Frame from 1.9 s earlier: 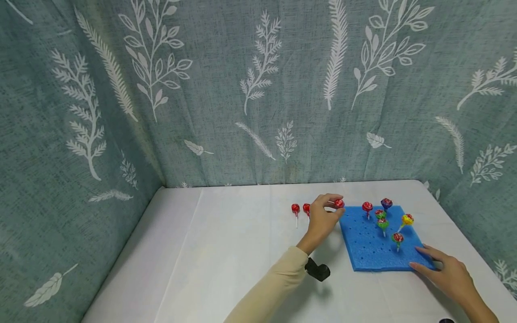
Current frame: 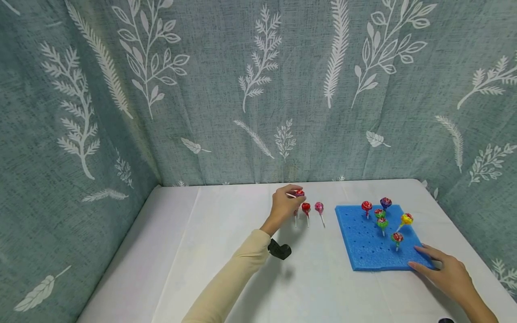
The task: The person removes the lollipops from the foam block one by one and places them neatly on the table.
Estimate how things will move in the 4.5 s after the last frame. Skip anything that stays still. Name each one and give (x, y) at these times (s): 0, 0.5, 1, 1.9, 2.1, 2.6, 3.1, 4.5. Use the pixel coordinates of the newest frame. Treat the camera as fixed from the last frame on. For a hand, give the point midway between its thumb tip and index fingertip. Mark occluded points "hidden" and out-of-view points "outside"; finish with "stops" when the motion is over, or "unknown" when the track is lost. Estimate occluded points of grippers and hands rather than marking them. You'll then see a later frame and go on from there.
pink lollipop: (300, 193) (292, 197) (288, 198) (278, 203) (277, 204) stops
left hand: (297, 192) (288, 195) (285, 197) (275, 201) (274, 203) (273, 205) (272, 205) (302, 200)

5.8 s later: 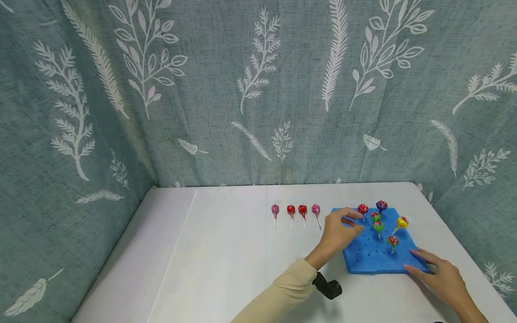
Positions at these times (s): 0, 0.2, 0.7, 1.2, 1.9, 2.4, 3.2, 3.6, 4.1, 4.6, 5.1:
green and red lollipop: (393, 240) (393, 240) (393, 240) (395, 239) (399, 240) (405, 231) (390, 220) (372, 214) (357, 213) (341, 209) (327, 205)
left hand: (356, 223) (360, 225) (372, 231) (387, 237) (395, 237) (400, 228) (385, 218) (367, 213) (352, 211) (336, 208) (322, 203)

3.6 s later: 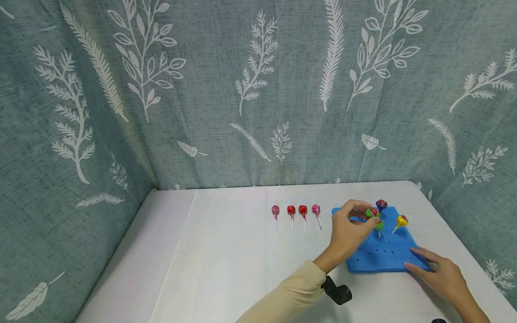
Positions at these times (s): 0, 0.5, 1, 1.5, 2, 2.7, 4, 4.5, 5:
green and red lollipop: (372, 213) (357, 212) (341, 208) (326, 205) (312, 201) (294, 198) (271, 196) (266, 198) (264, 206)
left hand: (367, 212) (352, 210) (335, 207) (322, 203) (306, 199) (290, 196) (268, 195) (262, 195) (259, 203)

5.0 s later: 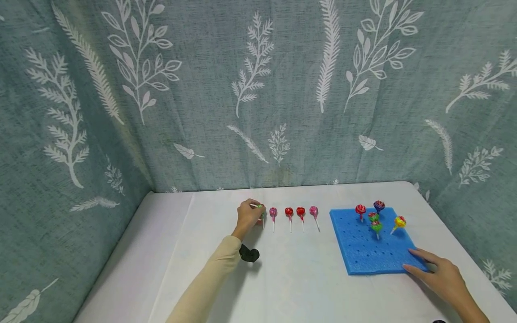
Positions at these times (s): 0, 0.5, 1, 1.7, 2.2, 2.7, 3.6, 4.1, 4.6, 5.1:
left hand: (257, 205) (256, 205) (255, 206) (252, 206) (254, 205) (264, 203) (308, 207) (327, 209) (344, 213) (357, 217)

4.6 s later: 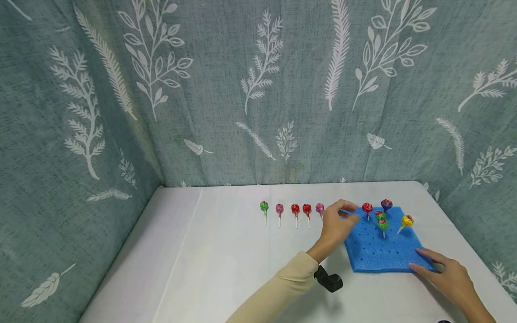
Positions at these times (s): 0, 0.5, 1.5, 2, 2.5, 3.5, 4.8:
green and red lollipop: (383, 224) (383, 224) (389, 229) (390, 226) (385, 222) (375, 219) (350, 219)
left hand: (351, 211) (364, 215) (384, 226) (385, 223) (382, 220) (372, 218) (347, 216)

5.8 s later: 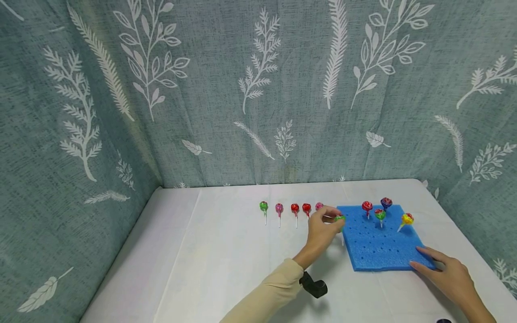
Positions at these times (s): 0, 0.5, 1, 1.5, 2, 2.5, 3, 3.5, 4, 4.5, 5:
green and red lollipop: (340, 219) (336, 222) (331, 227) (328, 232) (328, 235) (326, 232) (326, 231) (326, 232) (326, 231) stops
left hand: (335, 216) (331, 217) (326, 218) (323, 221) (323, 224) (323, 228) (322, 230) (322, 230) (321, 229) stops

